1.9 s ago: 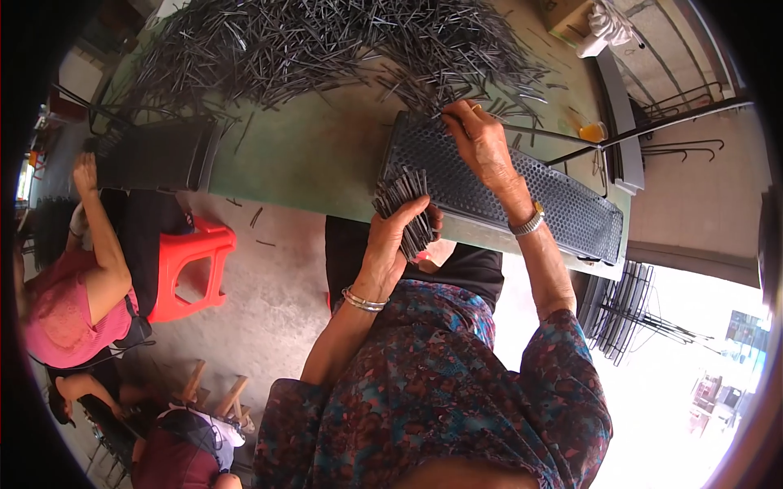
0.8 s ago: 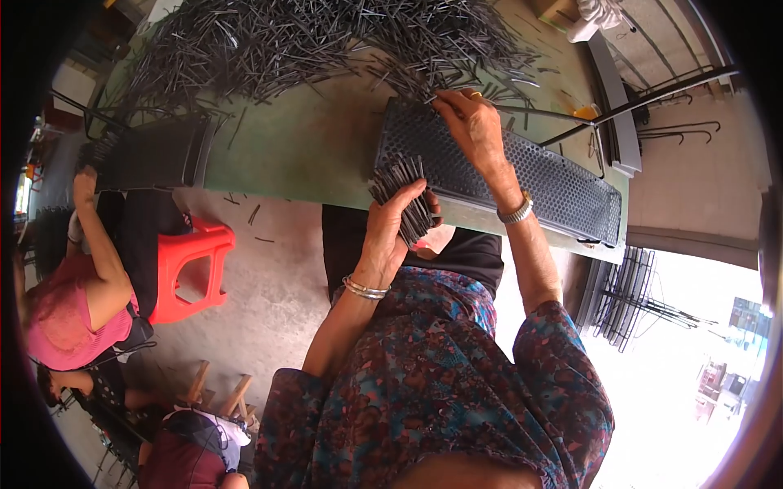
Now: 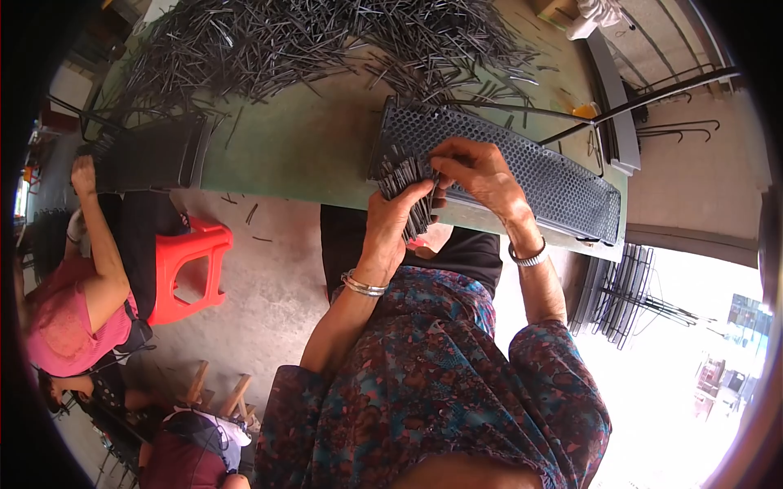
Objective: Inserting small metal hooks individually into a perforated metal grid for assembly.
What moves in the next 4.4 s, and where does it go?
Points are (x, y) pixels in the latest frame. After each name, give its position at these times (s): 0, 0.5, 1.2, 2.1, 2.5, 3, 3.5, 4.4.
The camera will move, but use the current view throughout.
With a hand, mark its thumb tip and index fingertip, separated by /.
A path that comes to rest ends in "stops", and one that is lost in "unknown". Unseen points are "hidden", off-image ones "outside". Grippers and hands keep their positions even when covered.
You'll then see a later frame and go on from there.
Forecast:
bundle of thin dark metal hooks: (406, 191) (409, 195) (408, 198) (411, 193) (416, 195) (418, 201) stops
left hand: (429, 180)/(431, 177) (422, 180)/(431, 178) (426, 180)/(427, 184) (431, 182)/(434, 181) (435, 183)/(439, 181) (432, 186)/(439, 184) (433, 186)/(440, 184) (438, 186)/(447, 183)
right hand: (438, 162)/(434, 158) (475, 101)/(474, 98) (457, 107)/(457, 101) (433, 162)/(433, 161) (452, 160)/(449, 159) (489, 104)/(492, 105) (487, 100)/(492, 98) (466, 106)/(466, 97)

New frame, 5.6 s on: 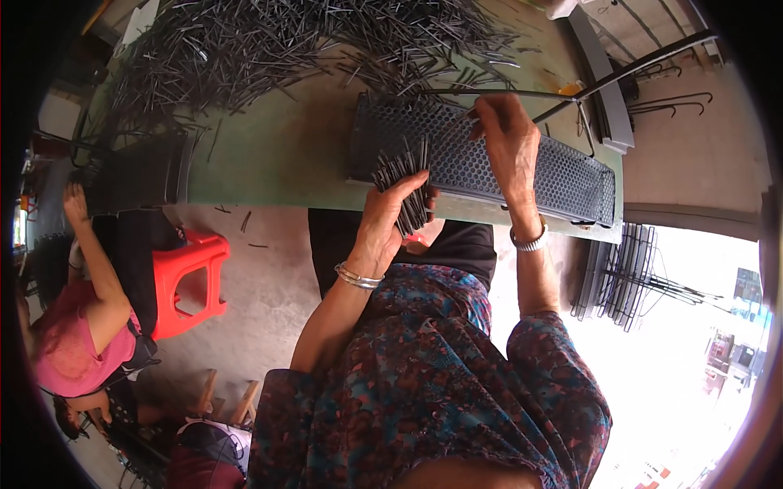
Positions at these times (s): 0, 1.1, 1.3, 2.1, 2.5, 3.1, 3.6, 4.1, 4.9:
bundle of thin dark metal hooks: (404, 188) (411, 195) (412, 196) (413, 196) (422, 204) (426, 209) (429, 209) (428, 212) hidden
small pinch of dark metal hooks: hidden hidden (436, 164) (455, 161) (471, 104) stops
left hand: (423, 174)/(426, 177) (431, 178)/(434, 182) (434, 181)/(437, 185) (437, 179)/(437, 182) (435, 184)/(440, 186) (440, 188)/(447, 190) stops
right hand: (477, 107)/(475, 107) (437, 154)/(433, 151) (441, 157)/(436, 151) (472, 143)/(466, 139) (493, 98)/(490, 92) stops

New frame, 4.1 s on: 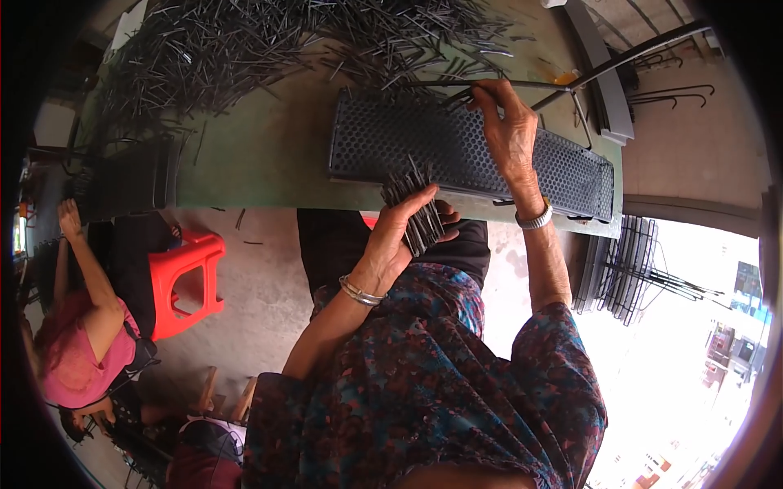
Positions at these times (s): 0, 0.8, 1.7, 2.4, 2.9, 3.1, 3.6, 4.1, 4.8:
bundle of thin dark metal hooks: (414, 210) hidden (414, 206) (406, 202) (407, 196) stops
right hand: (481, 91)/(479, 84) (478, 92)/(479, 84) (456, 106)/(454, 95) (464, 96)/(464, 89) (461, 106)/(459, 94) (458, 109)/(458, 93) (457, 99)/(458, 89) (452, 129)/(455, 117) (493, 120)/(490, 118)

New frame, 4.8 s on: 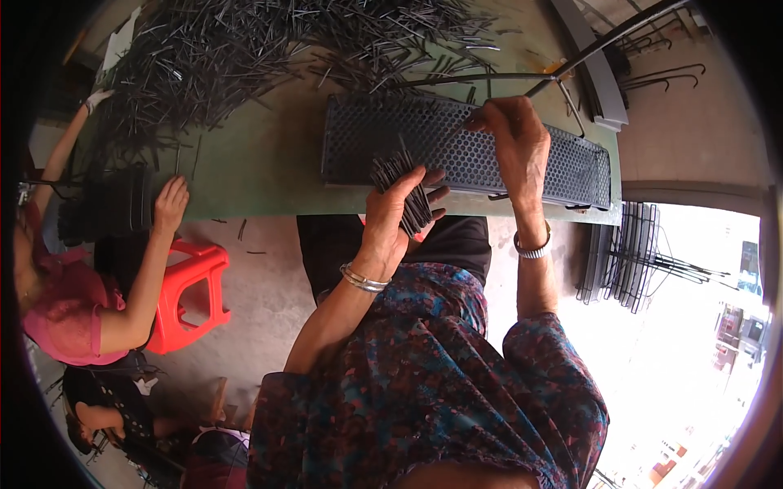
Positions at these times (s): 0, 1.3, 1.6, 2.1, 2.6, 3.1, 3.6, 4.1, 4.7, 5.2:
bundle of thin dark metal hooks: (403, 192) (413, 202) (410, 202) (411, 202) (412, 201) (410, 196) (407, 194) (415, 192) (420, 198) (421, 198)
small pinch of dark metal hooks: (454, 134) (451, 97) (452, 100) (443, 102) hidden hidden hidden hidden hidden hidden
left hand: (421, 168)/(425, 169) (432, 180)/(434, 188) (428, 180)/(431, 189) (427, 179)/(432, 189) (428, 177)/(434, 185) (428, 174)/(433, 180) (427, 171)/(429, 176) (435, 170)/(436, 175) (445, 176)/(444, 181) (444, 177)/(444, 181)
right hand: (480, 115)/(477, 113) (466, 92)/(475, 92) (468, 95)/(480, 97) (457, 99)/(461, 97) (459, 101)/(462, 96) (462, 96)/(465, 95) (455, 125)/(462, 120) (494, 98)/(498, 101) (454, 129)/(462, 124) (488, 100)/(491, 102)

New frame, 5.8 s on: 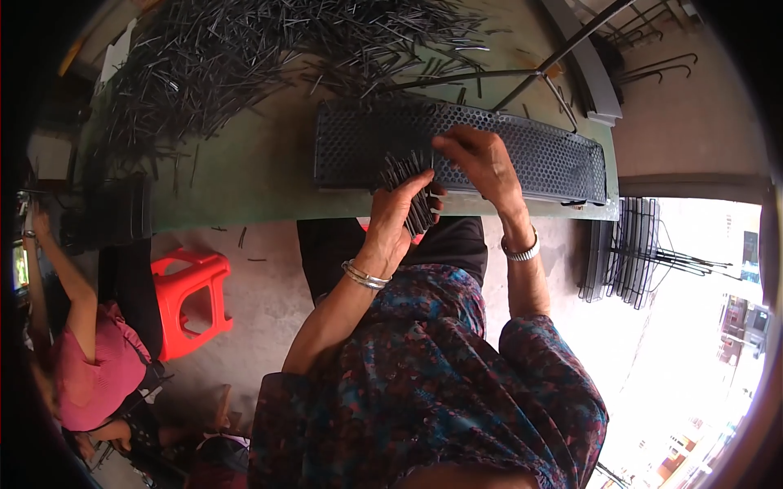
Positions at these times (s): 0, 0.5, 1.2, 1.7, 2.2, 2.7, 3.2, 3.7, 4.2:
small pinch of dark metal hooks: hidden hidden hidden (459, 146) (460, 105) (463, 102) (456, 103) hidden hidden
right hand: (448, 136)/(450, 133) (476, 97)/(478, 93) (442, 146)/(440, 142) (479, 122)/(475, 121) (481, 94)/(482, 91) (482, 92)/(479, 86) (467, 98)/(469, 91) (459, 118)/(466, 107) (453, 157)/(448, 155)

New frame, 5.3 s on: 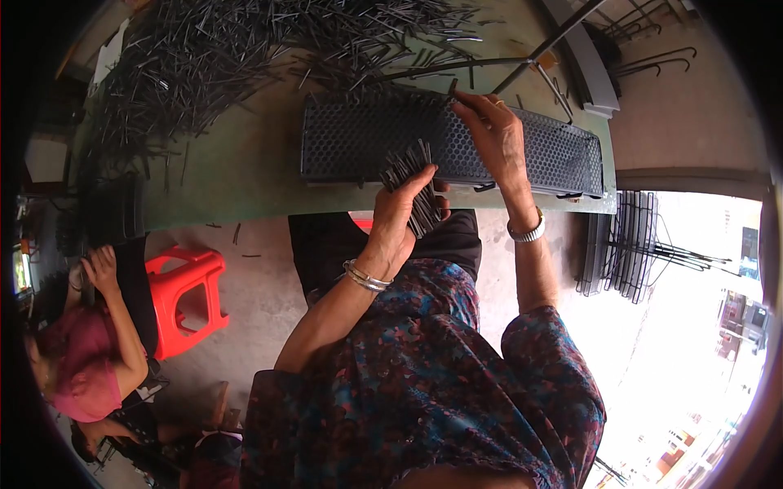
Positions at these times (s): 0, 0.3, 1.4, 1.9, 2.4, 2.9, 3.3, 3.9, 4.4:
small pinch of dark metal hooks: hidden hidden (455, 157) (469, 96) (460, 97) (462, 100) (455, 93) hidden hidden
right hand: (457, 112)/(457, 97) (443, 150)/(439, 145) (476, 130)/(468, 127) (492, 90)/(492, 83) (479, 90)/(476, 82) (478, 98)/(474, 89) (469, 94)/(465, 85) (464, 90)/(460, 83) (442, 155)/(441, 146)

